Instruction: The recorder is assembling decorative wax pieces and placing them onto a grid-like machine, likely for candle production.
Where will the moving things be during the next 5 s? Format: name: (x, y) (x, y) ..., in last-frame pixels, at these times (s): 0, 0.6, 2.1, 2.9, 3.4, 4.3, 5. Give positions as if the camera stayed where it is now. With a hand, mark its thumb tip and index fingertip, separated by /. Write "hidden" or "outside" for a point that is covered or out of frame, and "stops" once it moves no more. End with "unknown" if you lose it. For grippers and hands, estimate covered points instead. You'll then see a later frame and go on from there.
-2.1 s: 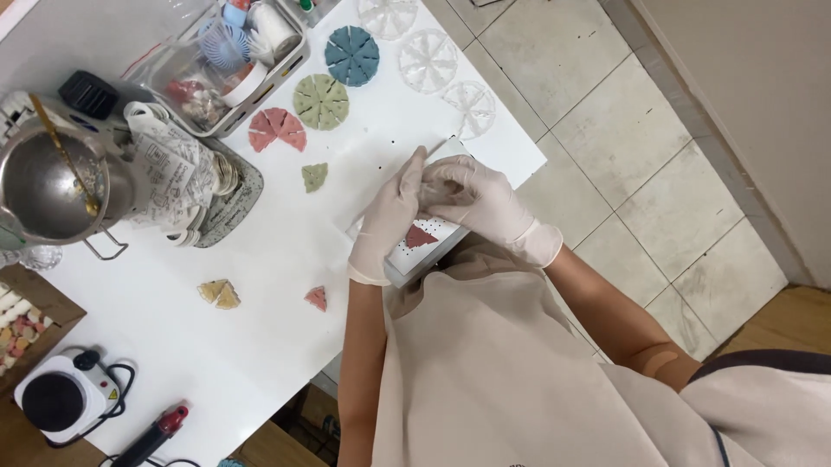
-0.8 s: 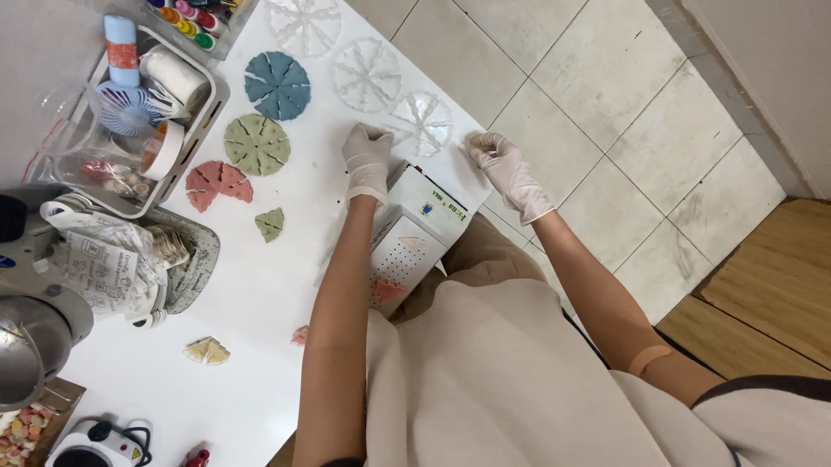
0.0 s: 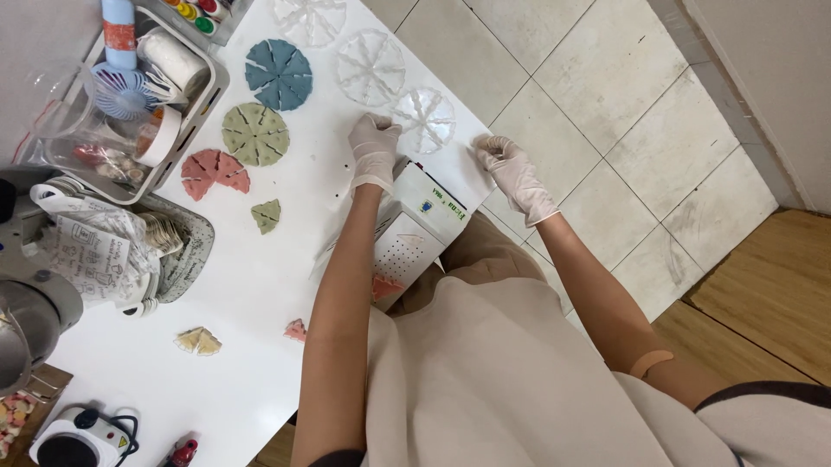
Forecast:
pink triangular wax piece: (384, 285) (384, 285) (391, 292) (227, 170) (212, 167) (218, 160) (193, 181)
clear plastic wedge mold: (406, 126) (418, 114) hidden hidden hidden hidden hidden
left hand: (399, 126)/(390, 124) (312, 197)/(311, 189) (403, 299)/(396, 260) (239, 171)/(214, 165) (227, 162)/(173, 164) (232, 154)/(185, 159) (239, 186)/(186, 195)
right hand: (480, 153)/(479, 146) (459, 168)/(459, 162) (455, 160)/(454, 148) (453, 163)/(454, 152) (455, 163)/(457, 151) (457, 164)/(460, 151) (458, 159)/(463, 147)

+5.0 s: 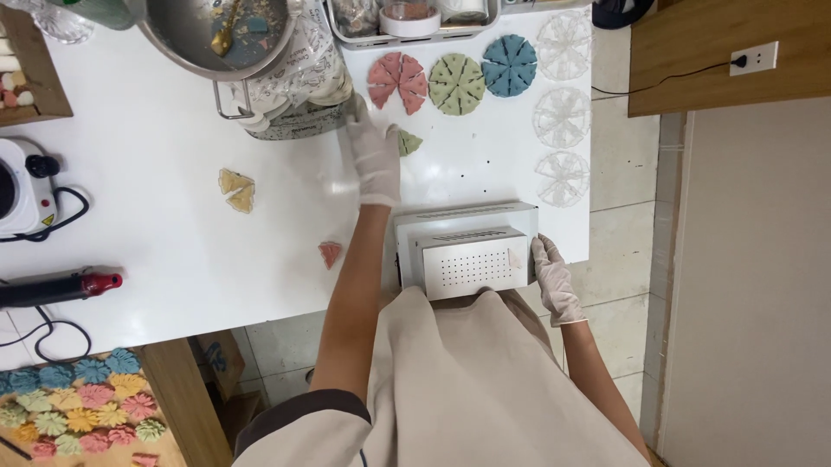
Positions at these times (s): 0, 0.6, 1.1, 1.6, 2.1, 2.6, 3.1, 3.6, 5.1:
pink triangular wax piece: (330, 253) (325, 252) (447, 241) (490, 201) (522, 180) (500, 166) (486, 164) (478, 191) (475, 250)
clear plastic wedge mold: hidden hidden hidden hidden hidden hidden hidden (511, 216) (499, 178)
left hand: (395, 126)/(357, 96) (333, 259)/(318, 234) (452, 259)/(448, 218) (492, 225)/(485, 186) (518, 203)/(519, 159) (495, 181)/(494, 141) (468, 171)/(471, 139) (475, 186)/(482, 153) (486, 154)/(475, 153)
right hand: (536, 241)/(536, 237) (558, 219)/(556, 209) (453, 253)/(456, 217) (509, 223)/(514, 191) (534, 203)/(528, 191) (516, 184)/(511, 179) (527, 192)/(554, 183) (496, 194)/(505, 187) (544, 265)/(545, 263)

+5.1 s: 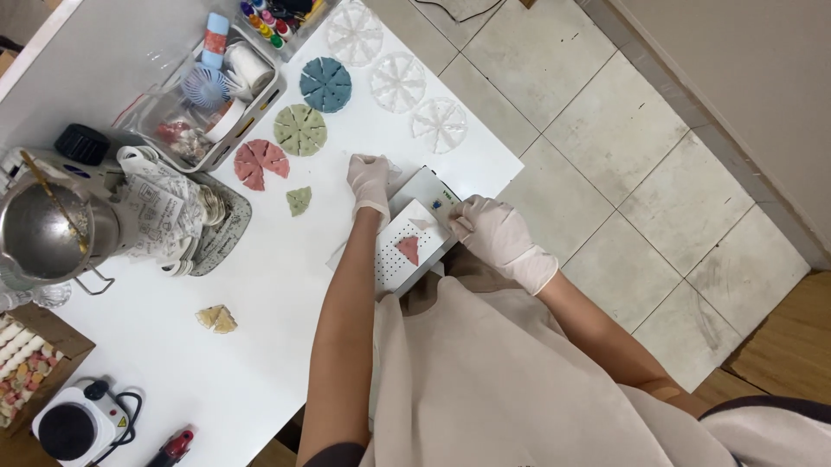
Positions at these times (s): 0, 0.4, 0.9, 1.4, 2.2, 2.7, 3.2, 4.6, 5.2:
pink triangular wax piece: (409, 248) (409, 248) (409, 248) (409, 248) (409, 248) (408, 251) (349, 233) (281, 173) (281, 173)
clear plastic wedge mold: (391, 173) (407, 155) (424, 135) (424, 135) (428, 144) (428, 144) hidden hidden hidden
left hand: (382, 156)/(374, 161) (390, 156)/(382, 159) (411, 142)/(403, 143) (413, 141)/(406, 144) (340, 165)/(339, 170) (289, 254)/(292, 250) (297, 255)/(309, 246) (275, 192)/(280, 181) (276, 188)/(279, 178)
right hand: (453, 224)/(457, 220) (496, 178)/(497, 177) (505, 164)/(507, 165) (508, 162)/(509, 163) (452, 190)/(447, 181) (399, 264)/(400, 267) (323, 250)/(330, 258) (282, 164)/(285, 169) (297, 181)/(306, 176)

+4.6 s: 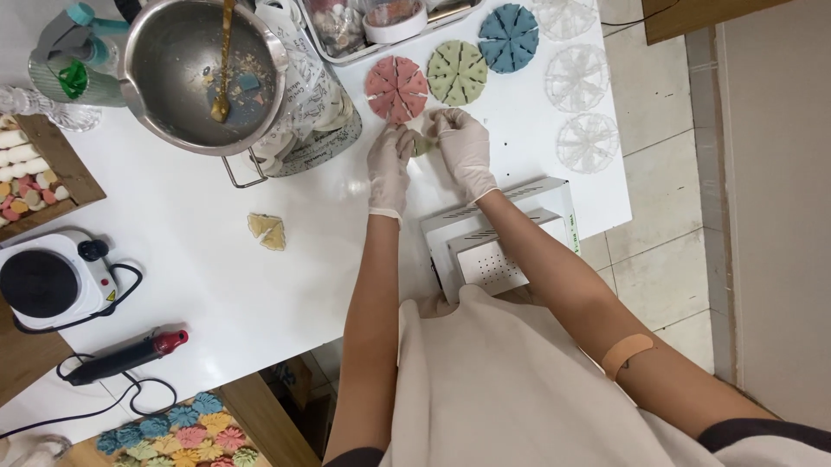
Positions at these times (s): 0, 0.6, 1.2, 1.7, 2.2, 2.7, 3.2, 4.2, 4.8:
green triangular wax piece: (422, 144) (422, 144) (412, 147) (419, 156) (443, 153) (454, 148) (476, 138) stops
left hand: (391, 130)/(397, 120) (398, 128)/(399, 117) (333, 235)/(326, 219) (323, 255)/(311, 239) (323, 250)/(309, 234) (330, 248)/(315, 231) (333, 245)/(318, 228) (451, 183)/(427, 148) (476, 160)/(457, 124)
right hand: (437, 114)/(431, 118) (435, 136)/(441, 133) (384, 166)/(423, 133) (415, 172)/(426, 139) (439, 173)/(435, 140) (457, 157)/(451, 141) (476, 152)/(470, 125) (488, 153)/(499, 123) (492, 150)/(501, 134)

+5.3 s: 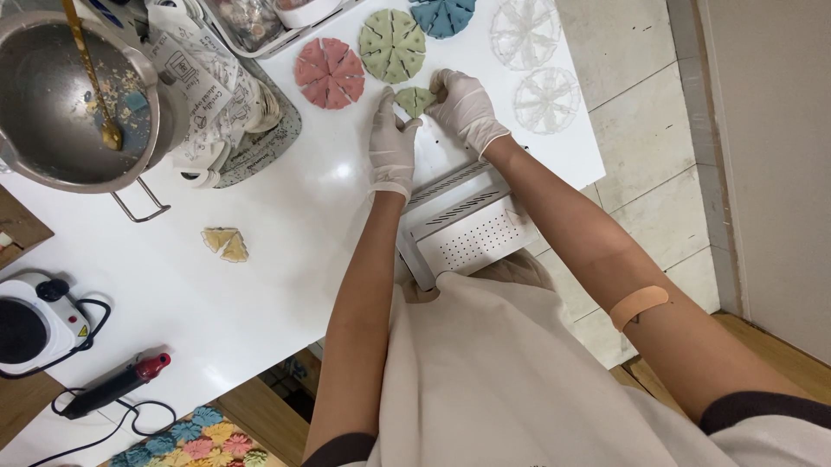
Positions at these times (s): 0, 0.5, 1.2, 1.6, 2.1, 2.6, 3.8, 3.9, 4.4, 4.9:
green triangular wax piece: (414, 100) (416, 99) (412, 98) (413, 98) (390, 94) (390, 94) (390, 94) (390, 94) (390, 94) hidden
yellow triangular wax piece: (234, 248) (234, 248) (234, 248) (234, 248) (234, 248) (210, 242) (424, 184) (430, 184) (415, 176) (407, 158)
left hand: (419, 124)/(389, 90) (421, 122)/(389, 89) (418, 122)/(386, 89) (418, 121)/(388, 88) (405, 149)/(370, 113) (228, 244)/(164, 262) (417, 242)/(411, 206) (431, 237)/(419, 203) (422, 222)/(416, 190) (428, 206)/(415, 184)
right hand: (428, 109)/(436, 92) (427, 110)/(437, 92) (426, 108)/(436, 92) (425, 108)/(435, 92) (427, 97)/(440, 76) (420, 128)/(430, 80) (456, 253)/(454, 216) (464, 259)/(460, 223) (452, 228)/(449, 212) (454, 216)/(442, 196)

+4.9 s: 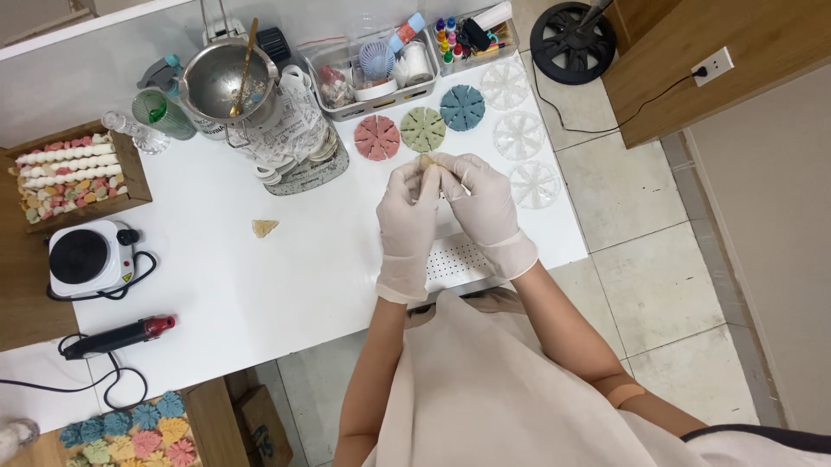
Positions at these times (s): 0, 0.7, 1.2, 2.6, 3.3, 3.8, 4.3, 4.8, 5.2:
yellow triangular wax piece: (426, 165) (420, 162) (423, 161) (432, 170) (448, 177) (440, 184) (428, 183) (420, 177) hidden
clear plastic wedge mold: hidden hidden hidden hidden (436, 179) (420, 181) (354, 208) (336, 237) (374, 213)
left hand: (429, 173)/(425, 166) (415, 163)/(411, 149) (425, 168)/(407, 142) (427, 173)/(426, 141) (463, 193)/(448, 145) (423, 195)/(420, 156) (334, 200)/(358, 183) (313, 226)/(343, 210) (342, 197)/(384, 188)
right hand: (442, 171)/(436, 156) (436, 163)/(431, 154) (442, 157)/(436, 142) (448, 171)/(449, 156) (453, 181)/(451, 167) (446, 180)/(446, 171) (431, 181)/(436, 176) (422, 175)/(426, 167) (414, 168)/(418, 153)

